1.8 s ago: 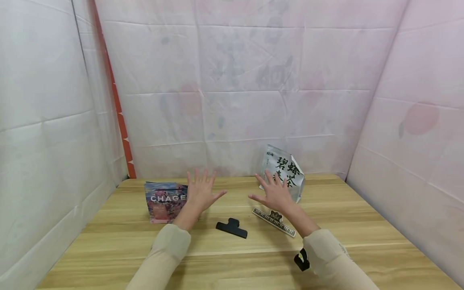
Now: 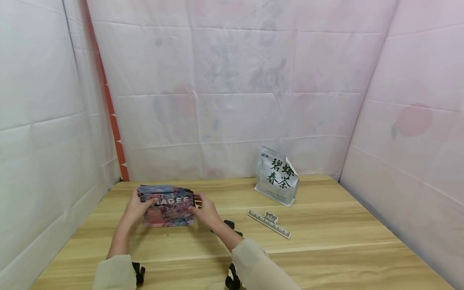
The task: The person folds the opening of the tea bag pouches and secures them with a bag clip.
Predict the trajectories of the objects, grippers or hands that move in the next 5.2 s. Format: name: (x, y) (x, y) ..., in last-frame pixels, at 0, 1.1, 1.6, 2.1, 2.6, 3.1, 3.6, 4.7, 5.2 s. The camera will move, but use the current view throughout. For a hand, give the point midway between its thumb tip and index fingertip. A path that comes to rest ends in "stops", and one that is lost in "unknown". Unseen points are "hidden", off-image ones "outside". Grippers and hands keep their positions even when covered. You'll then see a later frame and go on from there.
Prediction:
colorful CHAGEE tea pouch: (167, 206) (178, 209) (180, 208) (182, 209) stops
left hand: (151, 194) (162, 197) (164, 197) (167, 197) (169, 197) (168, 197) (176, 185) (200, 191) (200, 195)
right hand: (196, 203) (206, 205) (209, 205) (211, 206) (212, 206) (213, 206) (209, 199) stops

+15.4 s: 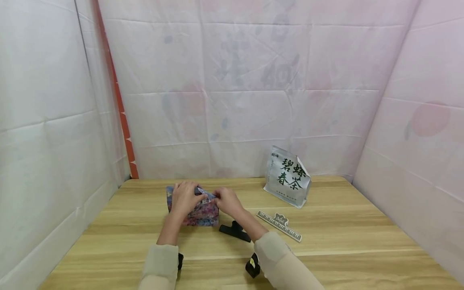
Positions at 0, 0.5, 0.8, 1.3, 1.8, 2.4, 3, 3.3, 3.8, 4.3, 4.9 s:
black bag clip: (235, 231) (235, 231) (235, 231) (235, 231) (235, 231) (235, 231) (235, 231) (235, 231) (236, 231) (237, 228) (235, 221)
right hand: (218, 203) (218, 203) (218, 203) (218, 203) (218, 202) (217, 202) (222, 199) (229, 205) (241, 227) (242, 226) (241, 219)

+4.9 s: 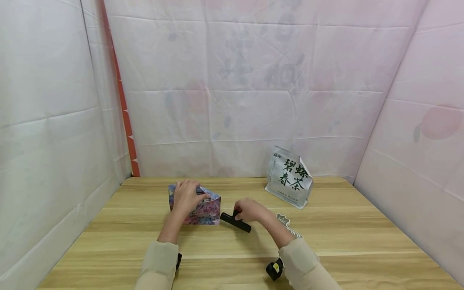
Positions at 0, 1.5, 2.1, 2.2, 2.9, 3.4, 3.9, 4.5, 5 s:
black bag clip: (236, 221) (226, 191) (221, 181) (219, 181) (217, 180) (212, 187) (212, 189) (210, 190) (206, 192)
right hand: (243, 219) (236, 189) (231, 182) (231, 181) (228, 179) (224, 185) (223, 187) (220, 188) (215, 191)

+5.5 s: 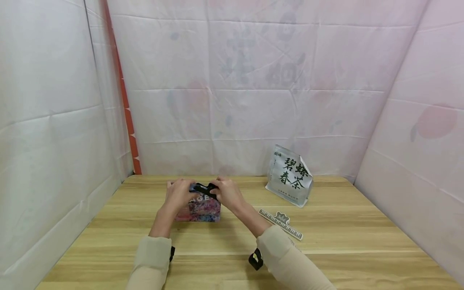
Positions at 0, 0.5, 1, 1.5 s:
left hand: (204, 191) (204, 192) (205, 190) (215, 180)
right hand: (215, 189) (215, 188) (227, 185) (260, 177)

